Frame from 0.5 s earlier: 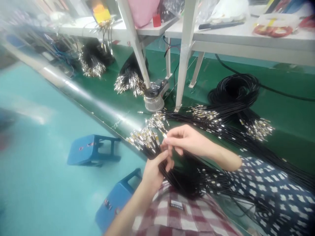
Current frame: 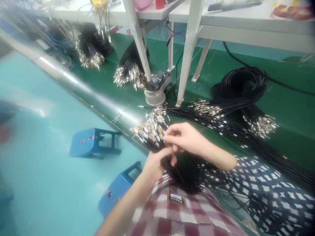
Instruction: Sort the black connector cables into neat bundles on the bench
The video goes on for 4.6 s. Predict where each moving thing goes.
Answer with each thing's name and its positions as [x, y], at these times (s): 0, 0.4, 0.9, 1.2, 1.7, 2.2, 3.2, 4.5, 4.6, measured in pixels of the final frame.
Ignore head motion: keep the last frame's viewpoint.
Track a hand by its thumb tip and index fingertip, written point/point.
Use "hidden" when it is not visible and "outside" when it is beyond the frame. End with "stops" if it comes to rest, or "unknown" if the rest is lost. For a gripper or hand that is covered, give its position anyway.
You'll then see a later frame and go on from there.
bundle of black connector cables: [173, 172] [169, 164] [167, 160] [171, 163] [173, 163] [173, 159] [169, 155] [168, 158] [169, 159]
single black connector cable: hidden hidden [196, 150] [197, 150] [194, 150] [197, 155] [189, 149] [183, 155] [184, 156]
left hand: [175, 148]/[176, 151] [166, 143]/[164, 152] [163, 139]/[159, 148] [166, 140]/[166, 139] [173, 142]/[174, 136] [169, 136]/[168, 135] [163, 135]/[165, 132] [165, 137]/[167, 139] [164, 137]/[167, 137]
right hand: [163, 139]/[166, 142] [170, 124]/[171, 124] [181, 136]/[181, 135] [189, 142]/[187, 145] [193, 152]/[193, 157] [196, 157]/[195, 164] [181, 144]/[182, 152] [178, 151]/[178, 157] [174, 151]/[177, 159]

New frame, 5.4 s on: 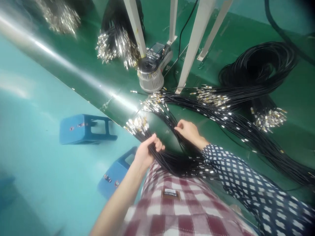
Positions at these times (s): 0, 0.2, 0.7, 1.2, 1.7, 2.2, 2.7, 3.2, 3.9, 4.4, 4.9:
bundle of black connector cables: [165, 161] [168, 164] [169, 168] [168, 168] [170, 168] [169, 167] [168, 166] [162, 162] [170, 170] [173, 176] [174, 183]
single black connector cable: hidden [189, 147] [194, 149] [196, 158] [195, 164] [199, 161] [187, 161] hidden hidden hidden hidden
single black connector cable: hidden hidden hidden hidden hidden hidden hidden hidden [205, 172] [202, 181] [205, 170]
left hand: [157, 134]/[155, 144] [158, 135]/[155, 144] [159, 139]/[156, 148] [161, 141]/[161, 133] [165, 139]/[165, 141] [162, 139]/[162, 141] [162, 139]/[164, 132] [152, 137]/[151, 147] [163, 142]/[164, 140] [173, 151]/[169, 153] [175, 155]/[176, 154]
right hand: [174, 129]/[176, 129] [175, 133]/[176, 132] [178, 133]/[178, 138] [198, 161]/[194, 164] [192, 168]/[190, 165] [198, 161]/[197, 162] [177, 146]/[177, 156] [159, 131]/[162, 130] [204, 173]/[205, 175] [200, 180]/[202, 177] [191, 164]/[191, 168]

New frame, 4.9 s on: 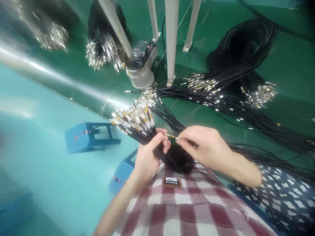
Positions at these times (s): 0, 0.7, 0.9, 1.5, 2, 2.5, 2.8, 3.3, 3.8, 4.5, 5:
bundle of black connector cables: [165, 157] [169, 160] [170, 160] [172, 160] [169, 156] [169, 156] [169, 155] [172, 159] [172, 158] [165, 154] [162, 148]
single black connector cable: [192, 143] [200, 141] [200, 145] [195, 147] [192, 147] [200, 142] [202, 143] [197, 145] [194, 147] [181, 143] [177, 153]
left hand: [163, 133]/[165, 133] [172, 138]/[170, 142] [175, 138]/[173, 143] [179, 139]/[175, 137] [172, 135]/[171, 135] [169, 131]/[168, 137] [170, 132]/[168, 136] [175, 134]/[173, 140] [175, 134]/[173, 140] [166, 129]/[169, 128] [156, 128]/[158, 131]
right hand: [180, 140]/[181, 145] [190, 146]/[193, 141] [177, 138]/[183, 147] [173, 134]/[186, 150] [178, 140]/[176, 146] [187, 148]/[185, 135] [196, 143]/[193, 142] [180, 139]/[178, 149] [178, 137]/[176, 144] [163, 131]/[167, 147] [173, 144]/[177, 153]

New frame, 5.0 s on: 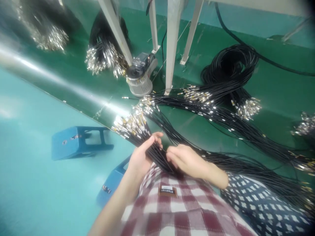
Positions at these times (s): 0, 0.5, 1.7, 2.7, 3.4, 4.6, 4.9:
bundle of black connector cables: [160, 159] [155, 157] [164, 165] [160, 163] [156, 158] [161, 164] [162, 166]
single black connector cable: hidden [174, 134] [182, 153] [174, 154] hidden hidden hidden
single black connector cable: hidden hidden hidden hidden [188, 144] [187, 162] [180, 153]
left hand: [155, 138]/[156, 141] [144, 135]/[143, 145] [164, 141]/[160, 145] [161, 142]/[162, 137] [149, 137]/[150, 140] [159, 139]/[157, 142] [163, 139]/[159, 144]
right hand: [170, 154]/[174, 163] [157, 127]/[162, 125] [167, 144]/[169, 147] [169, 147]/[168, 148] [183, 137]/[183, 142] [185, 165]/[188, 161] [167, 149]/[170, 155]

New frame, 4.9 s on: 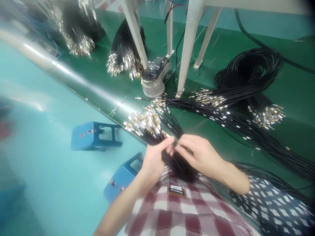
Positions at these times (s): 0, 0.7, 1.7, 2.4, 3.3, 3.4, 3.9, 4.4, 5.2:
bundle of black connector cables: [171, 163] [167, 158] [167, 157] [169, 161] [165, 155] [164, 154] [162, 153] [169, 159] [173, 164]
single black connector cable: [190, 153] [181, 155] hidden hidden hidden hidden hidden hidden hidden
single black connector cable: hidden hidden [200, 150] [193, 148] [180, 156] hidden hidden hidden hidden
single black connector cable: hidden hidden hidden hidden hidden hidden [185, 134] [205, 156] [201, 172]
left hand: [174, 137]/[169, 142] [166, 135]/[168, 135] [160, 133]/[162, 129] [166, 136]/[165, 140] [159, 132]/[162, 131] [158, 132]/[160, 137] [155, 132]/[155, 139] [164, 133]/[167, 128] [171, 138]/[169, 141]
right hand: [177, 147]/[179, 154] [173, 143]/[177, 154] [200, 154]/[201, 157] [188, 152]/[190, 149] [172, 144]/[177, 152] [168, 134]/[171, 143] [169, 119]/[171, 120] [205, 158]/[208, 163] [211, 179]/[211, 182]

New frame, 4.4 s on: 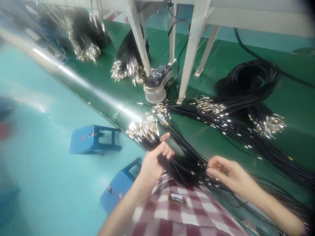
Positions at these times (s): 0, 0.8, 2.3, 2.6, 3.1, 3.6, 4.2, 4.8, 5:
bundle of black connector cables: [171, 168] [174, 174] [172, 172] [166, 165] [163, 160] [172, 170] [165, 164] [168, 168] [170, 169]
single black connector cable: [207, 165] [203, 183] [179, 165] [172, 161] hidden hidden hidden hidden hidden
single black connector cable: hidden hidden hidden hidden [185, 143] [187, 157] hidden hidden hidden
single black connector cable: hidden hidden hidden hidden hidden hidden [182, 138] [189, 142] [200, 155]
left hand: [166, 142]/[169, 136] [173, 147]/[171, 149] [169, 145]/[176, 141] [161, 143]/[165, 145] [158, 139]/[156, 147] [173, 145]/[175, 138] [161, 145]/[164, 146] [165, 145]/[165, 145] [168, 146]/[168, 139]
right hand: [207, 168]/[210, 173] [214, 191]/[213, 194] [157, 122]/[162, 125] [150, 125]/[153, 126] [171, 131]/[173, 133] [178, 150]/[185, 150] [168, 134]/[169, 132] [182, 133]/[183, 140] [198, 158]/[201, 168]

